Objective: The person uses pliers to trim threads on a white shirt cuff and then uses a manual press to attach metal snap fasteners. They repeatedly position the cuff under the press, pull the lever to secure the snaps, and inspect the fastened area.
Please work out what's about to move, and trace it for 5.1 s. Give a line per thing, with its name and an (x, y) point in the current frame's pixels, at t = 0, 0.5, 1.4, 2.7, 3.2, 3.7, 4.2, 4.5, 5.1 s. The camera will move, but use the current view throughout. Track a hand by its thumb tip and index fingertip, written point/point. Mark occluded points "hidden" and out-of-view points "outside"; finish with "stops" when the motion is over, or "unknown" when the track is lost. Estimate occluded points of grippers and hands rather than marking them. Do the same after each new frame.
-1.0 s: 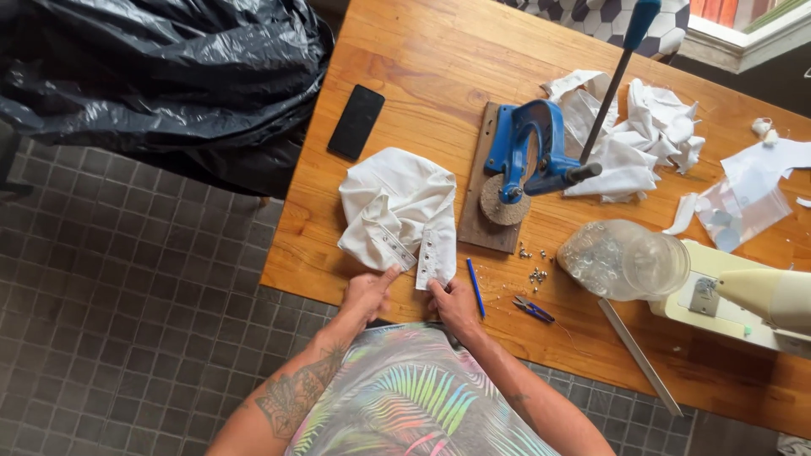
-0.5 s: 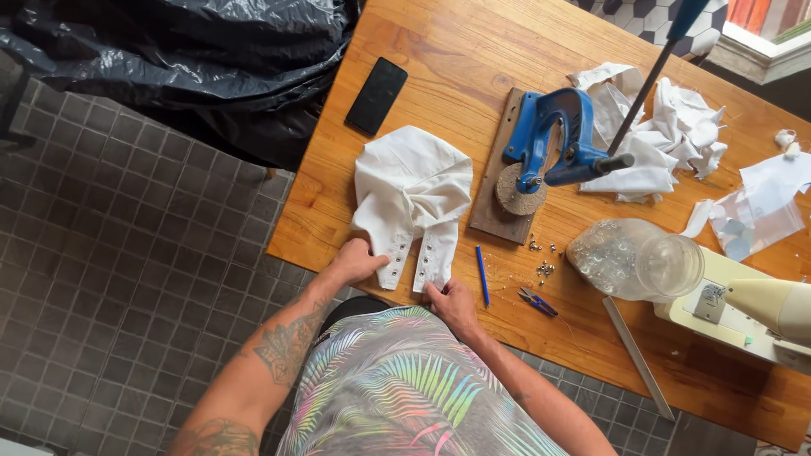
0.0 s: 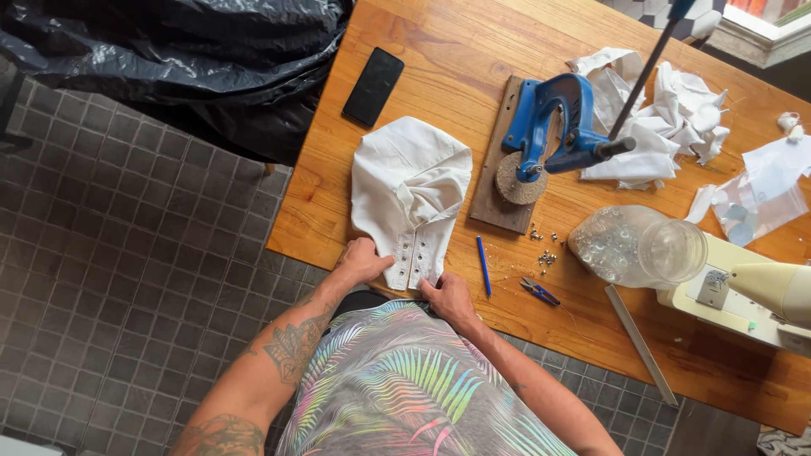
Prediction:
white garment with metal eyelets: (409, 196) (411, 195) (411, 198) (409, 195) (410, 195) (414, 200) (411, 204) (424, 161) (432, 109)
left hand: (395, 261)/(377, 261) (399, 258)/(377, 254) (404, 274)/(407, 236) (409, 286)/(410, 233) (403, 280)/(401, 232) (410, 175)/(403, 160) (400, 151)/(400, 155) (417, 82)/(412, 81) (422, 203)/(403, 191)
right hand: (421, 284)/(427, 289) (421, 285)/(429, 285) (419, 279)/(423, 241) (422, 290)/(418, 235) (429, 288)/(437, 236) (446, 179)/(450, 167) (452, 152)/(453, 150) (474, 82)/(479, 73) (442, 219)/(438, 205)

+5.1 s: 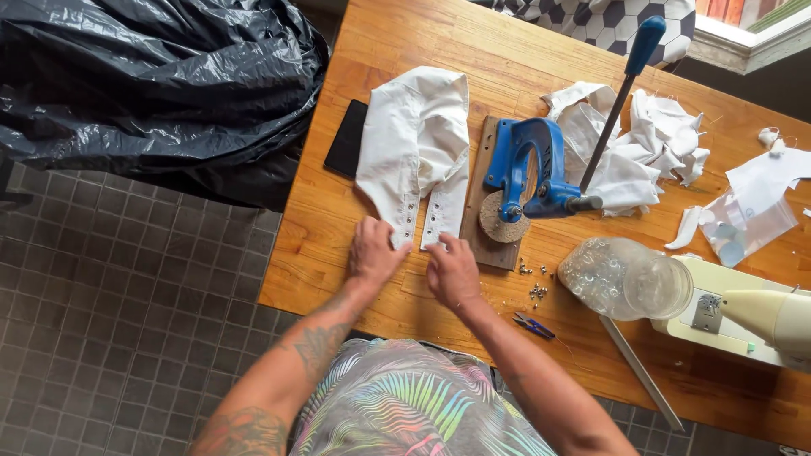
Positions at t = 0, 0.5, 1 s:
left hand: (410, 245)/(390, 234) (410, 255)/(412, 243) (407, 271)/(415, 249)
right hand: (431, 260)/(426, 247) (428, 292)/(423, 261) (425, 300)/(419, 264)

